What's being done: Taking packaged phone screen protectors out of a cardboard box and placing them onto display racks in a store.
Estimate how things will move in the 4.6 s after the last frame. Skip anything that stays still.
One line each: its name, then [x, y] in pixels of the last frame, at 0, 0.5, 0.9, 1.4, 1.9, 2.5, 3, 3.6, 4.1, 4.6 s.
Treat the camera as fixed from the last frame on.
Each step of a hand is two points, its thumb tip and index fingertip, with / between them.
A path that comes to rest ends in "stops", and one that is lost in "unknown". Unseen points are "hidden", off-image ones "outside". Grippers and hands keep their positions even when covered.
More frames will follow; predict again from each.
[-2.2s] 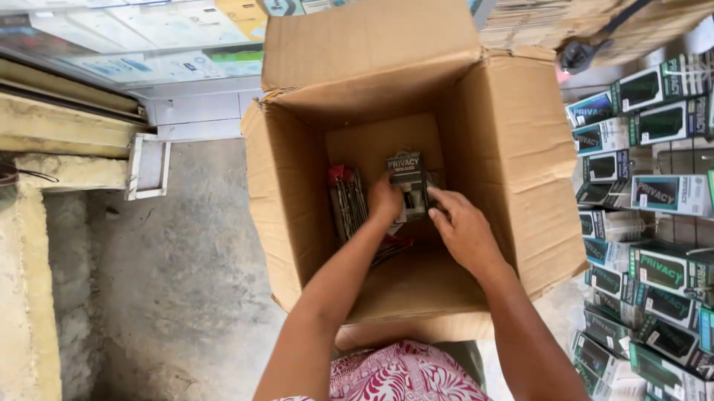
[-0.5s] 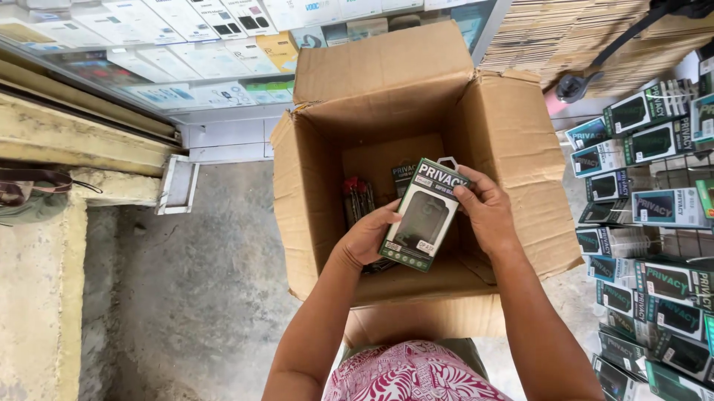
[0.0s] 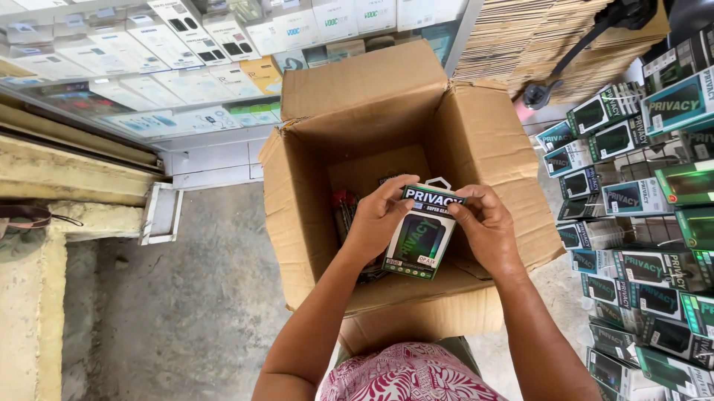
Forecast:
black and white privacy screen protector pack: [422, 231] [476, 214] [636, 153] [649, 119] [603, 109] [600, 111] [612, 101] hidden hidden hidden
left hand: [410, 201]/[411, 172] [478, 181]/[483, 169] [644, 124]/[662, 113] [636, 131]/[658, 101] [621, 127]/[632, 100] [625, 107]/[629, 84] [628, 103]/[632, 81] [592, 75]/[604, 49] [401, 182]/[394, 174] [416, 198]/[386, 169]
right hand: [452, 207]/[459, 195] [513, 200]/[525, 176] [652, 165]/[660, 152] [662, 136]/[668, 131] [629, 108]/[635, 106] [628, 112]/[632, 114] [614, 120]/[618, 124] [594, 132]/[581, 128] [426, 180]/[422, 163] [425, 175]/[424, 161]

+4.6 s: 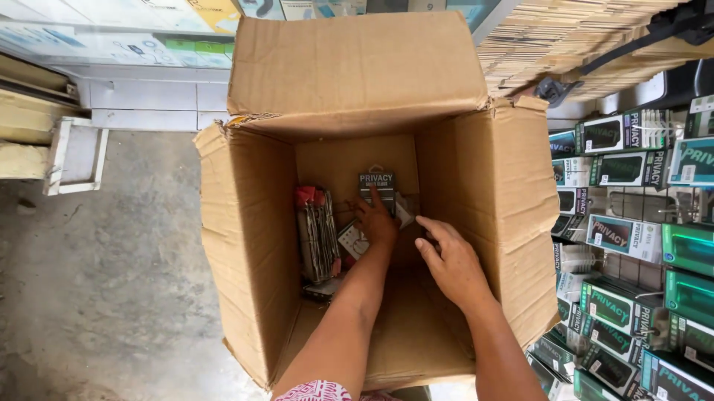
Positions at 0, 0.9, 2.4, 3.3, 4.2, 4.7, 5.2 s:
black and green privacy screen protector pack: [377, 196] [411, 273] [494, 331] outside [624, 132] [636, 125] [663, 131]
left hand: [400, 222]/[369, 184] [388, 301]/[419, 271] [542, 312]/[535, 308] outside [685, 168]/[705, 140] [686, 167]/[704, 140] outside
right hand: [420, 241]/[420, 217] [453, 274]/[449, 245] [540, 333]/[554, 311] outside [653, 135]/[655, 136] [647, 137]/[645, 142] [607, 194]/[599, 191]

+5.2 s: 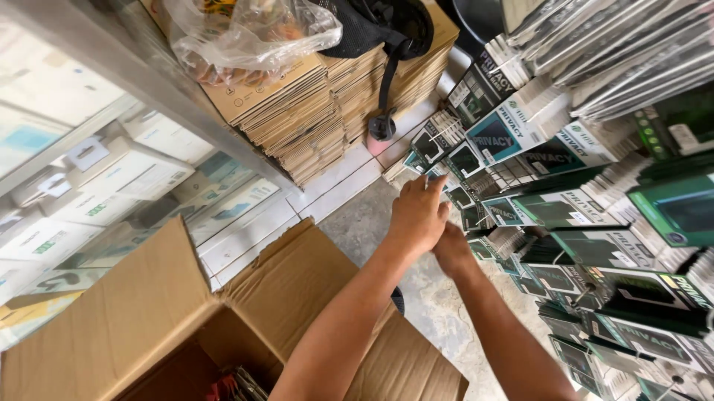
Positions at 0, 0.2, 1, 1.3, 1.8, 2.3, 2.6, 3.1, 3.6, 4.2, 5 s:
bundle of teal screen protector packs: hidden hidden [281, 367] [283, 364] [270, 369] outside outside outside outside outside outside
left hand: [447, 204]/[444, 175] [442, 243]/[441, 210] [291, 381]/[273, 355] outside/[271, 350] [270, 382]/[255, 348] outside outside outside outside outside outside
right hand: [423, 230]/[421, 226] [424, 280]/[412, 277] outside outside outside/[277, 386] outside outside outside outside outside outside

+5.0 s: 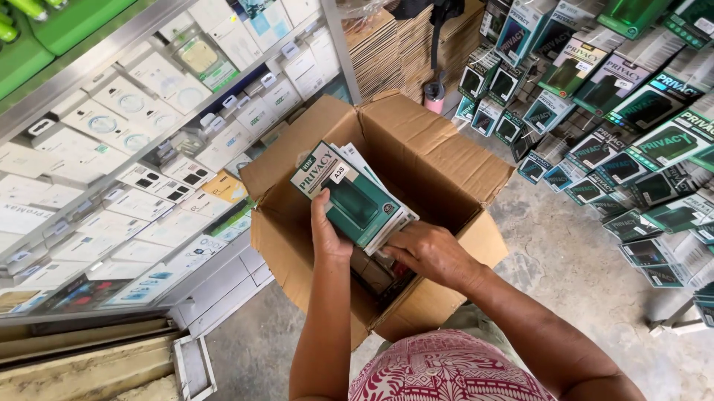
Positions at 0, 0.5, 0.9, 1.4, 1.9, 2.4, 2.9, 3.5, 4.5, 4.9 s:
bundle of teal screen protector packs: [363, 203] [341, 194] [373, 211] [382, 196] [364, 219] [379, 223] [374, 210] stops
teal privacy screen protector pack labeled A3S: [347, 196] [324, 188] [365, 205] [373, 186] [356, 217] [375, 219] [349, 214] [378, 193] [369, 196] [334, 213]
white and teal privacy screen protector pack: hidden hidden hidden hidden hidden hidden hidden hidden [387, 178] [371, 196]
left hand: [324, 190]/[336, 177] [301, 187]/[309, 173] [345, 198]/[344, 189] [354, 226]/[361, 221] [355, 251]/[357, 249] [362, 233]/[360, 233] [353, 230]/[344, 230] [370, 212]/[363, 200] [362, 209]/[350, 200] [330, 224]/[325, 220]
right hand: [390, 251]/[396, 244] [412, 243]/[412, 241] [400, 209]/[394, 193] [380, 197]/[384, 183] [359, 221]/[367, 210] [387, 225]/[393, 212] [369, 214]/[373, 206] [397, 210]/[396, 197] [397, 205]/[397, 202] [386, 196]/[383, 187]

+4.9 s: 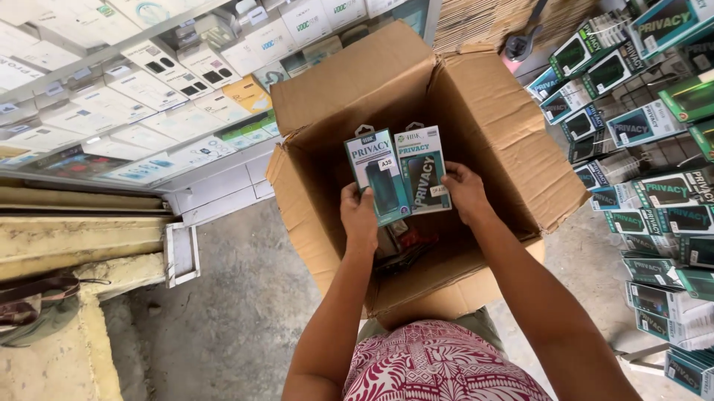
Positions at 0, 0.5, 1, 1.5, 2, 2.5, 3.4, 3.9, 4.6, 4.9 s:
teal privacy screen protector pack labeled A3S: [378, 178] [408, 183] [512, 219] outside outside outside [644, 83] [654, 77] [654, 82] [639, 85]
left hand: [370, 190]/[365, 183] [389, 189]/[390, 182] [509, 181]/[512, 163] outside outside outside [656, 85]/[670, 59] [653, 89]/[660, 68] [651, 85]/[653, 71] [657, 86]/[657, 72]
right hand: [441, 177]/[440, 164] [440, 170]/[434, 157] [532, 220]/[528, 206] outside outside outside [668, 95]/[665, 92] [668, 96]/[671, 97] [650, 92]/[661, 89] [641, 95]/[665, 86]

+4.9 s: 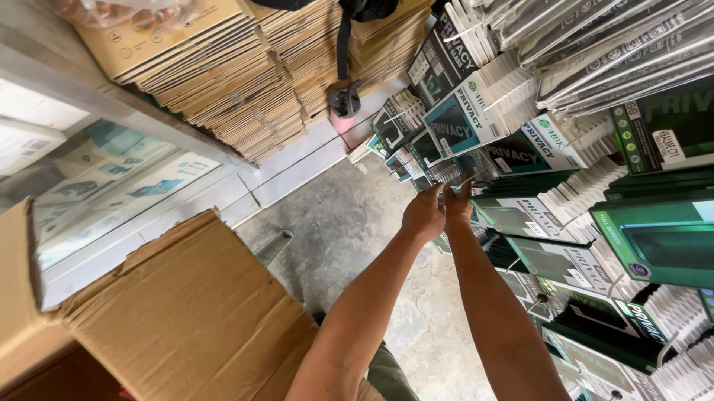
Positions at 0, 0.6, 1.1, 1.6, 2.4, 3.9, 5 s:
white and teal privacy screen protector pack: [223, 322] [223, 322] [223, 322] [223, 302] [226, 295] [466, 304] [436, 169]
left hand: [442, 204]/[443, 183] [213, 353]/[211, 325] [181, 337]/[167, 327] [209, 341]/[170, 330] [199, 326]/[195, 325] [399, 322]/[403, 301] [438, 266]/[446, 228]
right hand: [446, 185]/[468, 172] [320, 315]/[308, 293] outside outside outside/[113, 400] [543, 385]/[540, 370] [463, 176]/[460, 179]

